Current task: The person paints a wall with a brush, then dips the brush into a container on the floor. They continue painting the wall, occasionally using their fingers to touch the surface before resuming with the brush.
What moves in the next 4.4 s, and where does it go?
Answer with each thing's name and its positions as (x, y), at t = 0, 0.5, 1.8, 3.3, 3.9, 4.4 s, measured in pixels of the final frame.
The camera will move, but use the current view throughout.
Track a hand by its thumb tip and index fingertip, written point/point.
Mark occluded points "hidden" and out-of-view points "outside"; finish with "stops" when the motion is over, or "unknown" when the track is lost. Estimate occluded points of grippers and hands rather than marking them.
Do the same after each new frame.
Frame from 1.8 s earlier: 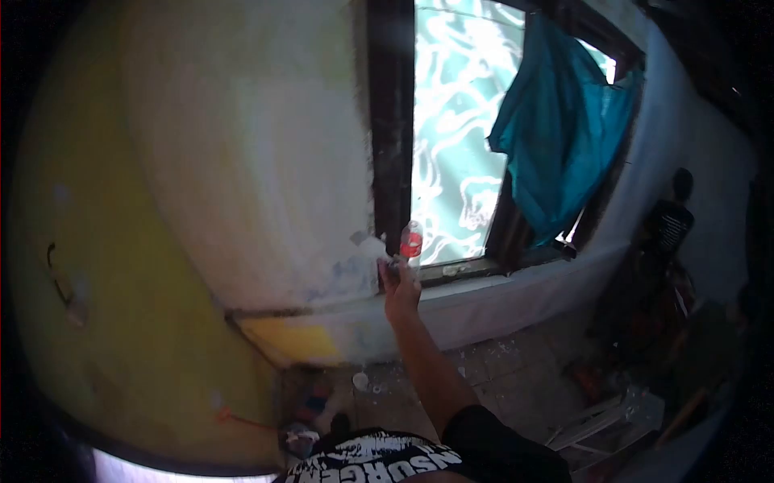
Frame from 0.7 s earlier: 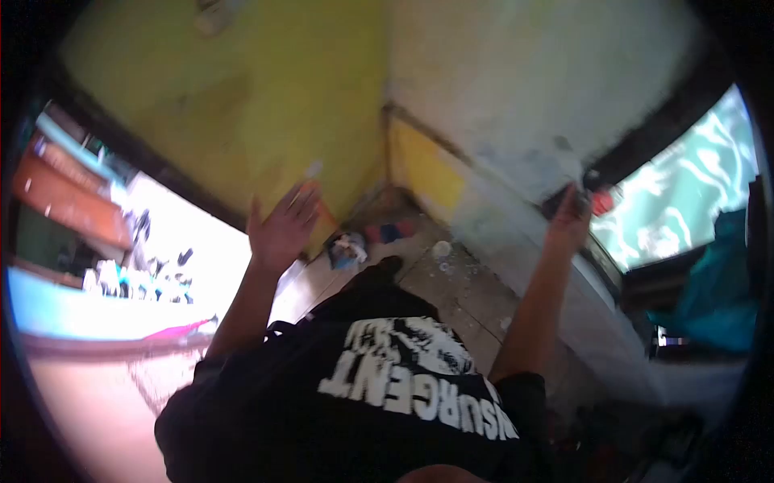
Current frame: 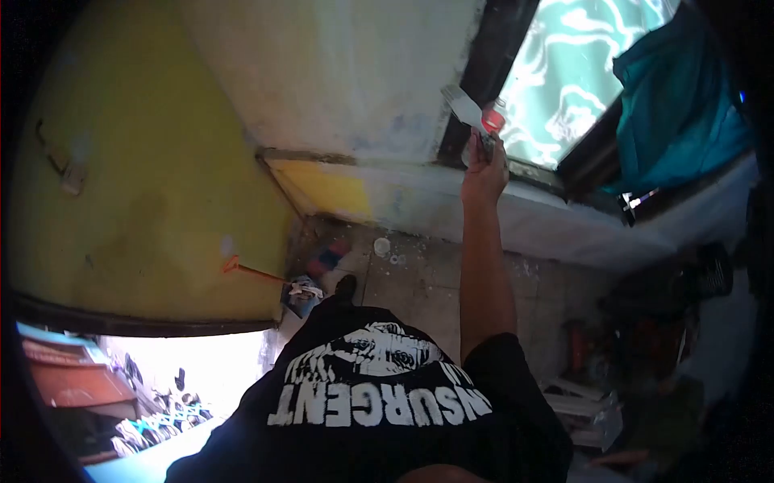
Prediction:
white paint-covered paintbrush: (470, 115) (459, 179) (421, 214) (387, 273) (388, 242) (385, 243)
left hand: (290, 332)/(293, 337) (312, 286)/(312, 290) (278, 277)/(277, 275) (269, 293)/(270, 300) (362, 223)/(359, 224) (347, 216)/(344, 218)
right hand: (502, 140)/(493, 130) (482, 197)/(476, 190) (407, 229)/(407, 226) (379, 288)/(386, 287) (391, 252)/(397, 249) (389, 240)/(392, 241)

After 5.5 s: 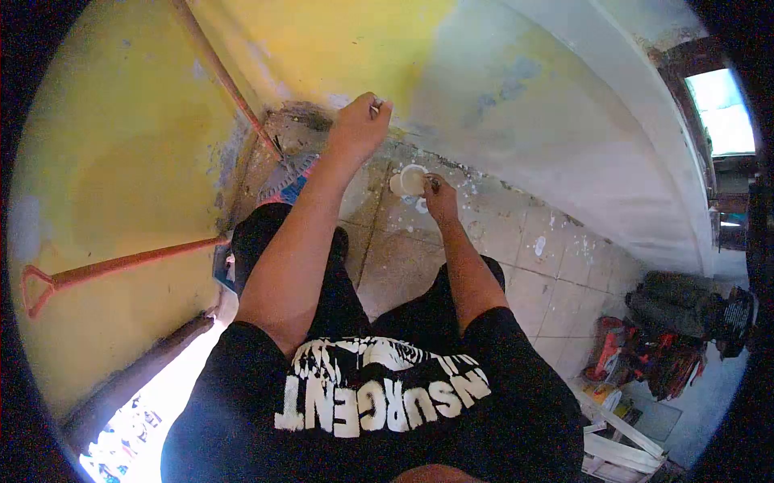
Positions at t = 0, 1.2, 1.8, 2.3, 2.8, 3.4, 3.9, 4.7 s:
white paint-covered paintbrush: (424, 182) (433, 191) (422, 189) (417, 191) (423, 191) (493, 149) (573, 97) (564, 104)
left hand: (389, 101)/(378, 106) (423, 204)/(404, 190) (401, 201)/(395, 191) (395, 199)/(392, 192) (397, 198)/(393, 192) (402, 201)/(399, 192) (405, 200)/(399, 192) (416, 206)/(404, 196)
right hand: (423, 177)/(425, 174) (438, 189)/(440, 184) (427, 188)/(432, 179) (426, 193)/(427, 184) (428, 193)/(430, 183) (501, 168)/(503, 156) (578, 131)/(586, 113) (563, 144)/(562, 124)

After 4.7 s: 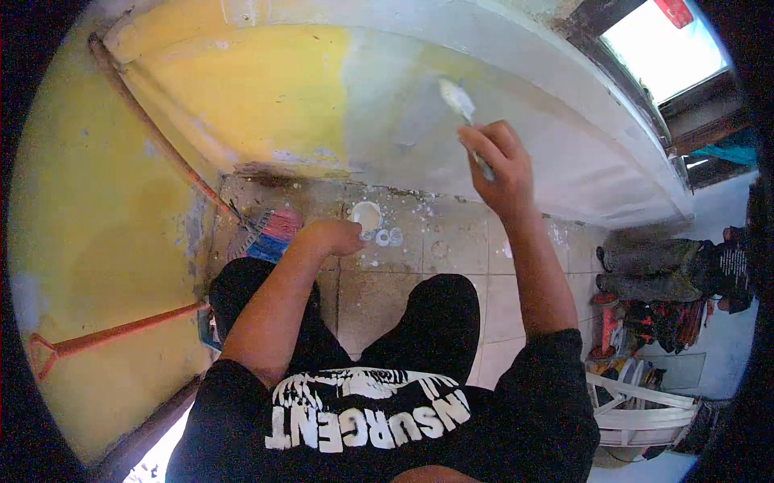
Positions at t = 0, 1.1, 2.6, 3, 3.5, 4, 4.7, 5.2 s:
white paint-covered paintbrush: (464, 110) (419, 113) (402, 174) (409, 179) (399, 177) (465, 117) (458, 151) (458, 132)
left hand: (364, 242)/(352, 234) (367, 246)/(354, 238) (371, 243)/(356, 230) (375, 241)/(358, 232) (372, 241)/(358, 227) (374, 243)/(361, 230) (369, 239)/(360, 226) (380, 243)/(365, 230)
right hand: (474, 148)/(465, 129) (418, 174)/(406, 162) (409, 213)/(399, 200) (413, 217)/(403, 200) (408, 219)/(397, 204) (473, 160)/(463, 144) (451, 201)/(444, 190) (450, 190)/(441, 180)

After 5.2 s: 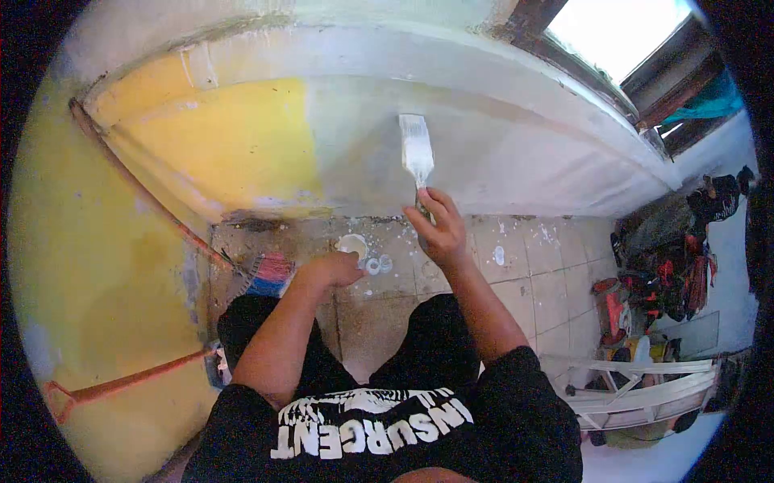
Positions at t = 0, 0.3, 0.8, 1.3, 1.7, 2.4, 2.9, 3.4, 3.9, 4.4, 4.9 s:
white paint-covered paintbrush: (418, 157) (423, 148) (415, 170) (413, 237) (415, 233) (415, 176) (407, 193) (392, 211) (431, 159) (390, 222) (400, 175)
right hand: (419, 213)/(408, 206) (421, 207)/(412, 198) (412, 222)/(407, 210) (431, 234)/(427, 234) (410, 248)/(409, 248) (415, 200)/(407, 206) (400, 213)/(400, 215) (388, 232)/(387, 236) (426, 192)/(417, 198) (389, 237)/(388, 242) (397, 204)/(391, 208)

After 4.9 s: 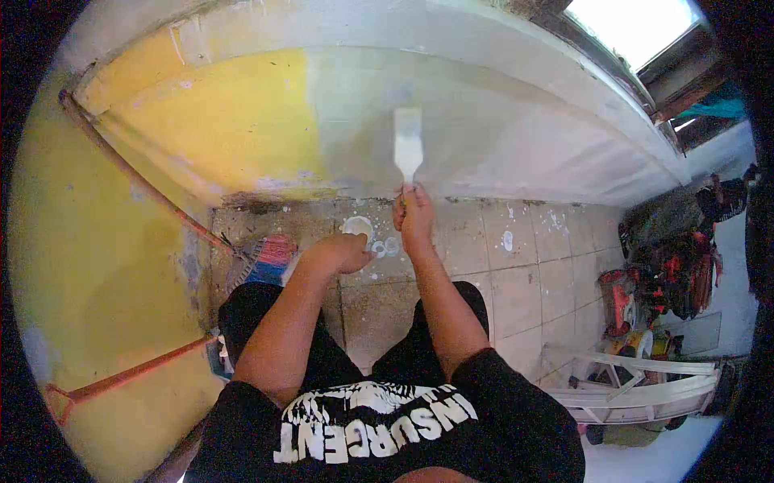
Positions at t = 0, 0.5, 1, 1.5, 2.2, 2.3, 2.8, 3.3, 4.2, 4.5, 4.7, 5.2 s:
white paint-covered paintbrush: (409, 155) (407, 179) (397, 175) (428, 126) (424, 132) (415, 144) (401, 159) (389, 196) (386, 206) (389, 215) (384, 219) (379, 210)
left hand: (371, 253)/(356, 242) (372, 257)/(356, 247) (381, 258)/(368, 253) (364, 169)/(356, 171) (330, 148)/(324, 150) (331, 151)/(324, 152) (321, 155)/(311, 153) (315, 157)/(306, 146) (293, 142)/(287, 135) (297, 144)/(292, 139) (299, 145)/(295, 141) (296, 153)/(300, 145)
right hand: (405, 185)/(399, 190) (408, 190)/(406, 198) (395, 199)/(394, 205) (432, 160)/(421, 171) (425, 168)/(414, 176) (410, 176)/(400, 183) (407, 177)/(402, 184) (392, 212)/(390, 222) (387, 213)/(387, 224) (392, 219)/(389, 226) (390, 221)/(386, 227) (379, 212)/(381, 217)

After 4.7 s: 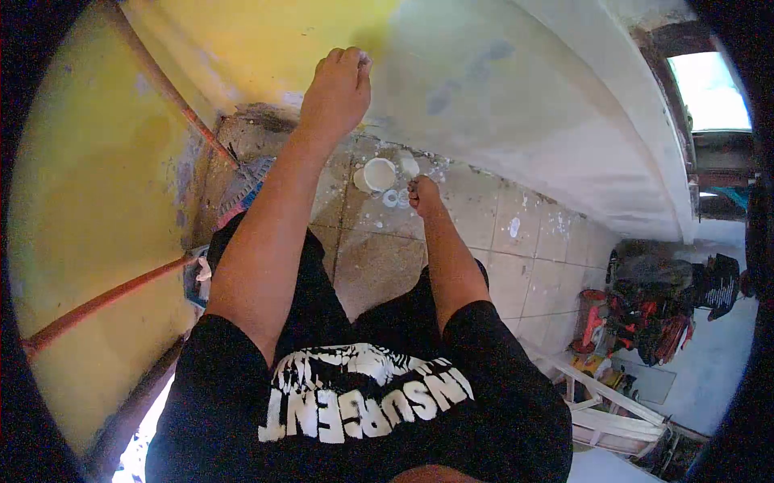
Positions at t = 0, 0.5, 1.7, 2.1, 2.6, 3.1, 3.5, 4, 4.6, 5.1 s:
white paint-covered paintbrush: (411, 170) (402, 158) (349, 160) (355, 150) (361, 136) (374, 104) (396, 77) (388, 76) (387, 55) (407, 32)
left hand: (365, 63)/(360, 58) (355, 72)/(363, 65) (320, 35)/(327, 36) (320, 32)/(329, 35) (308, 30)/(316, 32) (304, 28)/(313, 31) (301, 29)/(309, 25) (290, 30)/(299, 26) stops
right hand: (417, 173)/(411, 178) (401, 160)/(401, 166) (345, 168)/(344, 172) (343, 155)/(344, 157) (357, 142)/(356, 147) (382, 113)/(371, 115) (408, 93)/(393, 91) (381, 114)/(373, 117) (381, 94)/(375, 95) (398, 71)/(389, 70)

